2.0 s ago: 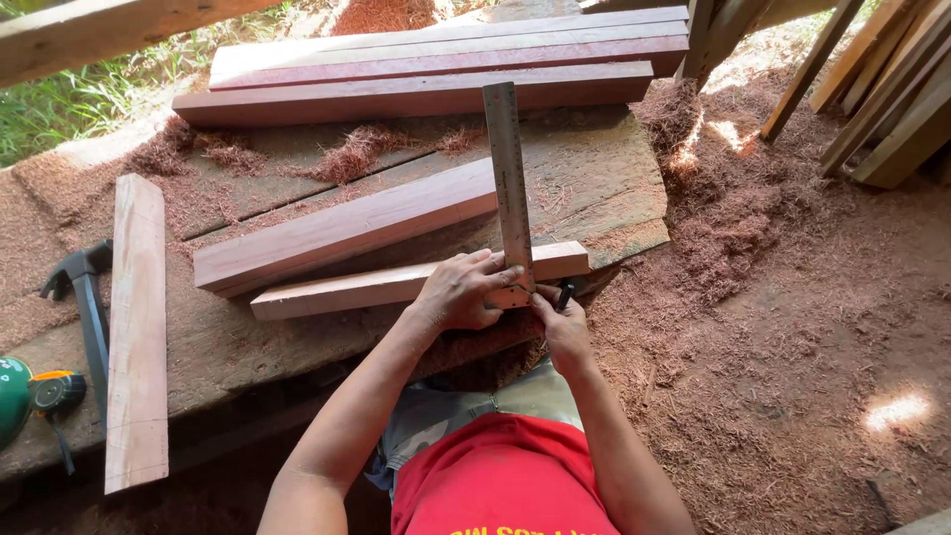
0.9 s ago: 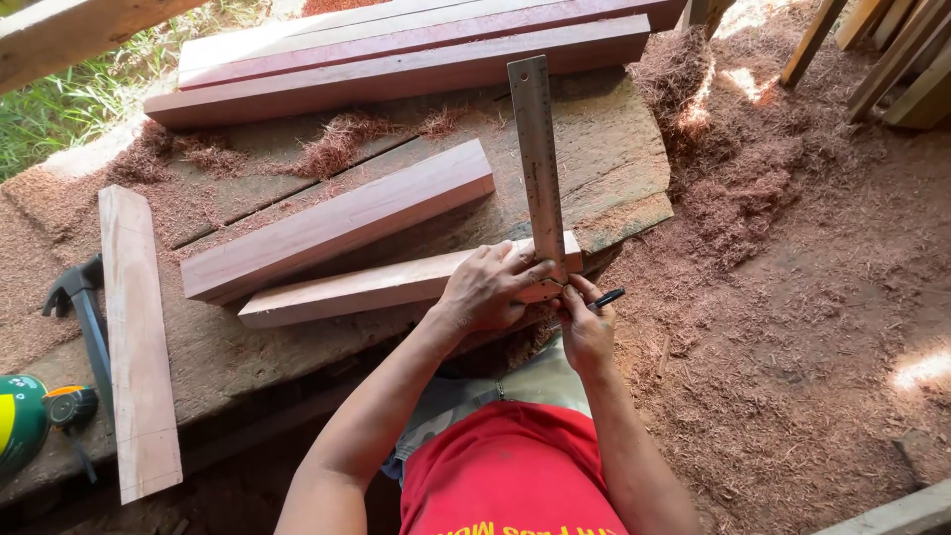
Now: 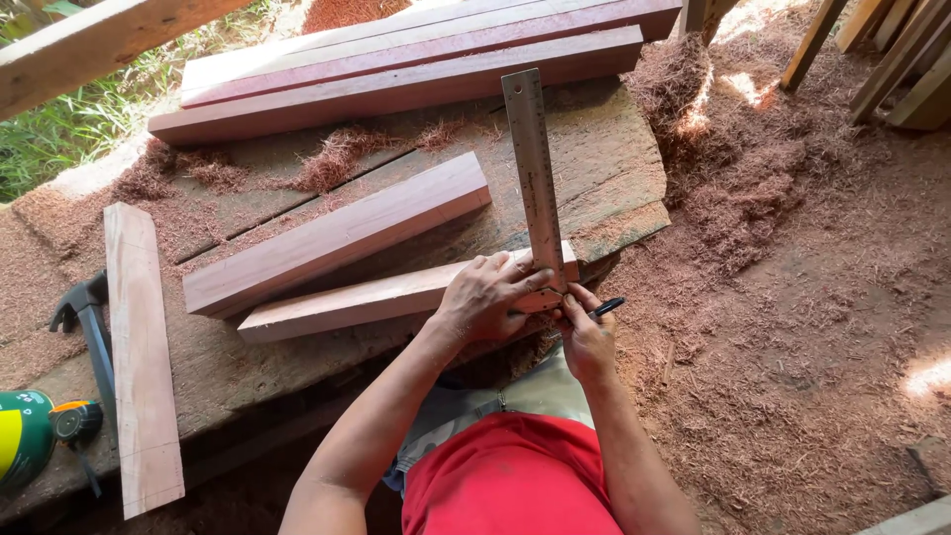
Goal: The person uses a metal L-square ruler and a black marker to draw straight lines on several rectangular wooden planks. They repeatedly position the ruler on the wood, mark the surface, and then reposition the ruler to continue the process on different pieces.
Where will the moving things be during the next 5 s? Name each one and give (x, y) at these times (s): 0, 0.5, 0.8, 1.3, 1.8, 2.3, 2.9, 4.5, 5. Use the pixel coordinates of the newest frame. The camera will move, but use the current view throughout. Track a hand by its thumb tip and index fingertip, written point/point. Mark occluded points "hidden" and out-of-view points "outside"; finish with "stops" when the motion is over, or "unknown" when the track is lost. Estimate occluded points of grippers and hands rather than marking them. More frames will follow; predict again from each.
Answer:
metal L-square ruler: (536, 190) (535, 191) (534, 188) (533, 189) (528, 187) (518, 177) (675, 214) hidden hidden
short pale wooden plank: (406, 294) (406, 295) (404, 294) (404, 294) (400, 292) (425, 281) (372, 287) (103, 369) (90, 349)
left hand: (520, 315)/(551, 273) (516, 314)/(549, 272) (515, 313)/(549, 271) (519, 316)/(552, 271) (513, 308)/(545, 267) (508, 303)/(541, 264) (441, 274)/(438, 236) (127, 382)/(110, 400) (150, 384)/(70, 409)
right hand: (570, 298)/(566, 284) (568, 297)/(566, 282) (581, 294)/(577, 279) (589, 290)/(587, 279) (601, 305)/(594, 295) (589, 299)/(583, 297) (642, 319)/(636, 320) unknown

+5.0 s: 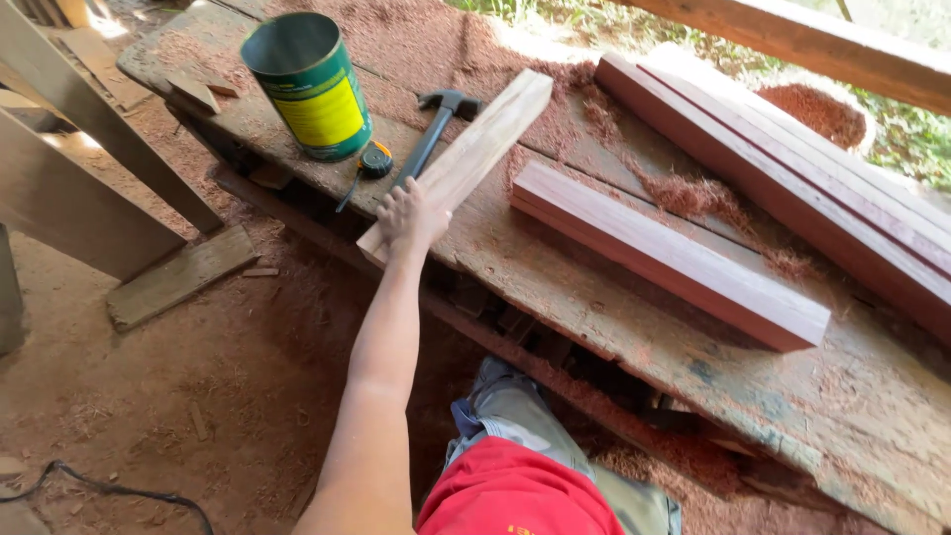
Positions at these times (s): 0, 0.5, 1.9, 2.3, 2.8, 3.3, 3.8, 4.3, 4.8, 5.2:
metal L-square ruler: hidden outside (794, 450) (824, 468) (814, 452) (819, 458) (803, 444) (802, 442) (801, 443) (814, 451)
black marker pen: hidden outside (747, 525) outside outside outside outside outside outside outside
short pale wooden plank: (458, 163) (472, 198) stops
short pinkish wooden plank: (669, 250) (664, 279) (653, 388) (682, 387) (676, 411) (676, 414) (668, 396) stops
left hand: (449, 218)/(404, 179) (660, 303)/(669, 231) (684, 472)/(763, 426) (742, 500)/(798, 428) (709, 504)/(794, 464) (718, 528)/(804, 494) (705, 501)/(777, 477) stops

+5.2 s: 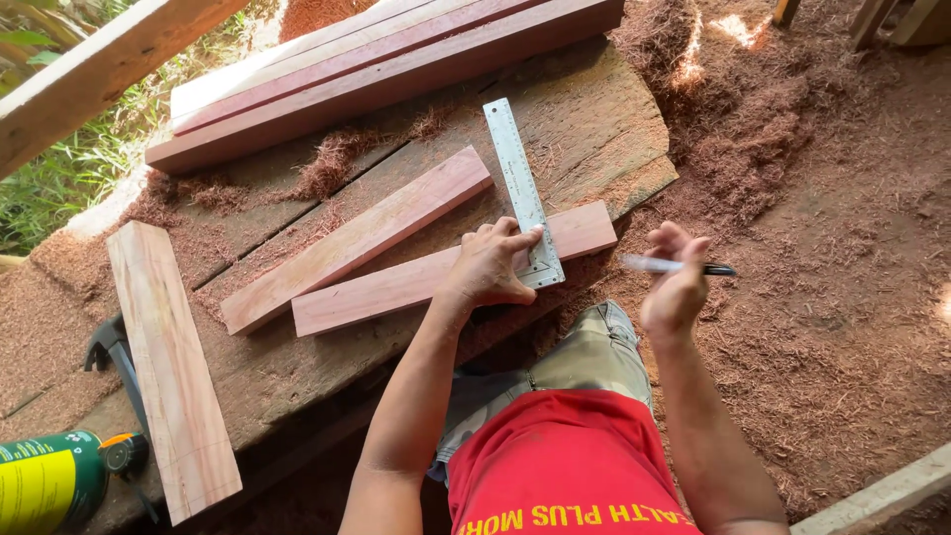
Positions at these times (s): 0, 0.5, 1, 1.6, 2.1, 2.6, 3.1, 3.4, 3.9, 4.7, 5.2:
metal L-square ruler: (523, 192) (522, 192) (523, 192) (523, 192) (524, 196) (555, 181) (538, 193) stops
black marker pen: (681, 267) (592, 226) (612, 293) (585, 253) (579, 280) (622, 268) (598, 290) (601, 288) (602, 286) (618, 223) (630, 267)
short pinkish wooden plank: (453, 270) (452, 268) (454, 269) (452, 270) (458, 272) (450, 277) (434, 281) stops
left hand: (529, 299)/(541, 232) (525, 301)/(539, 233) (524, 299)/(539, 232) (526, 300)/(540, 232) (531, 299)/(541, 231) (569, 283)/(574, 217) (547, 300)/(554, 233) stops
right hand: (699, 239)/(661, 234) (573, 211)/(572, 207) (584, 296)/(591, 300) (560, 240)/(564, 241) (553, 278)/(541, 285) (595, 261)/(585, 247) (572, 278)/(562, 264) (574, 276)/(563, 263) (575, 278)/(564, 264) (606, 201)/(595, 216) (600, 255)/(600, 268)

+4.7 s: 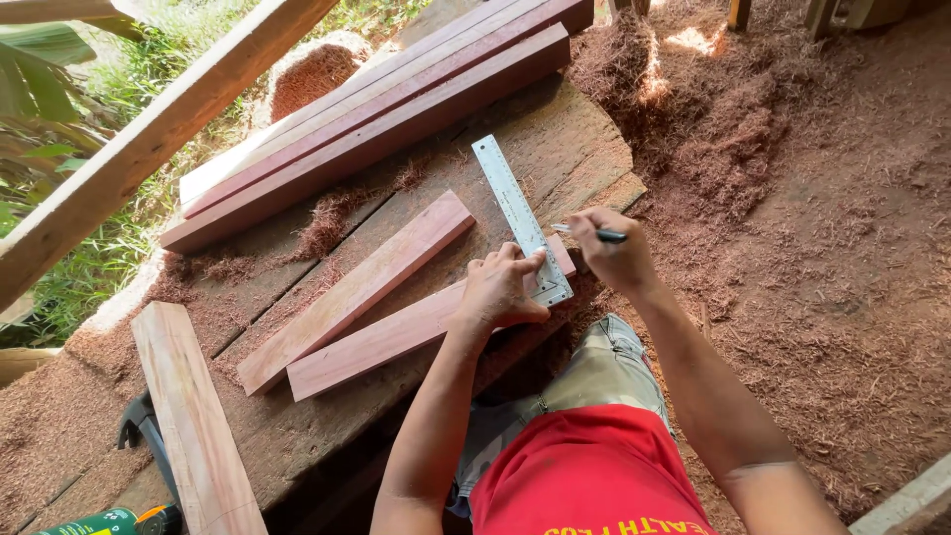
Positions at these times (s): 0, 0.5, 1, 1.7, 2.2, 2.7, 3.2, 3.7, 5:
metal L-square ruler: (520, 218) (521, 216) (512, 210) (511, 210) (519, 208) (518, 190) (532, 200) (710, 177) (536, 254)
black marker pen: (597, 233) (616, 274) (599, 273) outside outside outside (619, 254) (825, 289) (582, 240)
short pinkish wooden plank: (431, 318) (429, 319) (402, 330) (419, 312) (400, 327) (417, 309) (425, 308) (419, 309) (432, 290)
left hand: (539, 317)/(543, 254) (541, 316)/(543, 251) (534, 307)/(534, 246) (529, 307)/(530, 243) (543, 303)/(541, 240) (550, 298)/(546, 236) (553, 311)/(533, 235) (485, 314)/(460, 263) (485, 274)/(482, 258)
right hand: (582, 214)/(576, 230) (584, 266)/(588, 279) (574, 270)/(596, 280) outside unknown

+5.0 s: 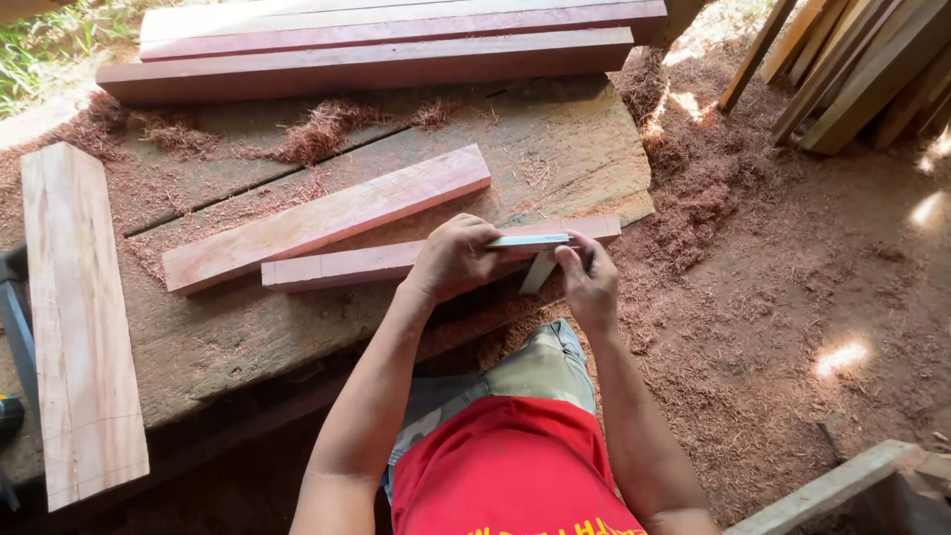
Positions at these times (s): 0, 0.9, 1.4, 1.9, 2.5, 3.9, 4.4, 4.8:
metal L-square ruler: (547, 256) (562, 242) (554, 267) stops
black marker pen: (585, 259) (611, 268) (629, 242) (625, 244) (623, 243) (620, 242) (618, 244) (631, 257)
short pinkish wooden plank: (438, 254) (461, 237) (453, 248) stops
left hand: (499, 257)/(501, 241) (506, 233)/(509, 221) (497, 232)/(489, 221) stops
right hand: (570, 250)/(568, 240) (601, 254)/(605, 244) (596, 240)/(605, 224) (595, 238)/(610, 220) (593, 239)/(608, 219) (593, 238)/(604, 220) (596, 239)/(607, 223) (653, 251)/(621, 240)

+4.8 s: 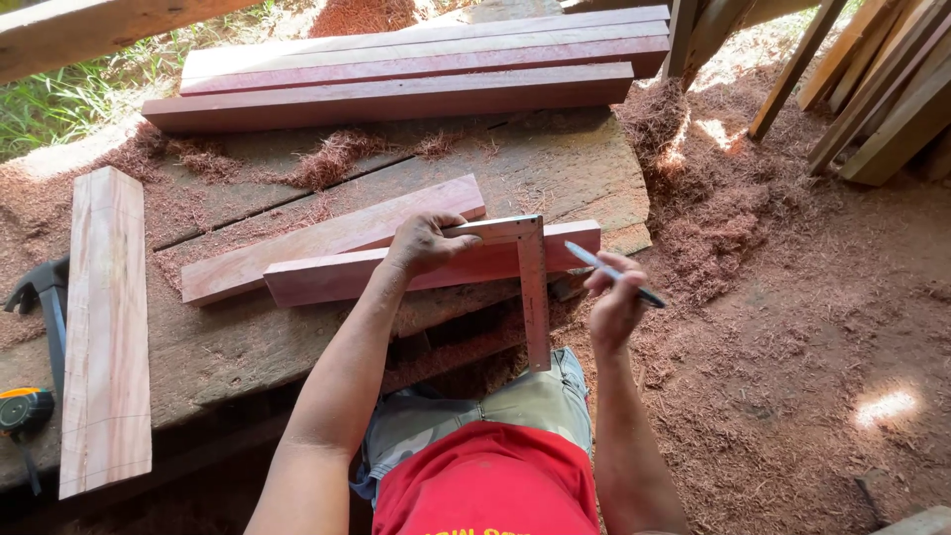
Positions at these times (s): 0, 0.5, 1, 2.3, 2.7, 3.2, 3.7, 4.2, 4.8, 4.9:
metal L-square ruler: (533, 285) (534, 285) (533, 285) (542, 277) (574, 277) stops
black marker pen: (614, 273) (573, 277) (570, 322) (561, 325) (608, 316) (616, 275) stops
left hand: (478, 243)/(471, 234) (480, 246)/(470, 237) (478, 243)/(470, 234) (497, 238)/(486, 224) (528, 238)/(525, 228) (522, 242)/(514, 238) (525, 244)/(521, 237) (522, 241)/(519, 235) stops
right hand: (634, 268)/(605, 256) (568, 275)/(568, 258) (570, 307)/(565, 296) (550, 309)/(557, 299) (588, 299)/(599, 291) (589, 265)/(597, 252) stops

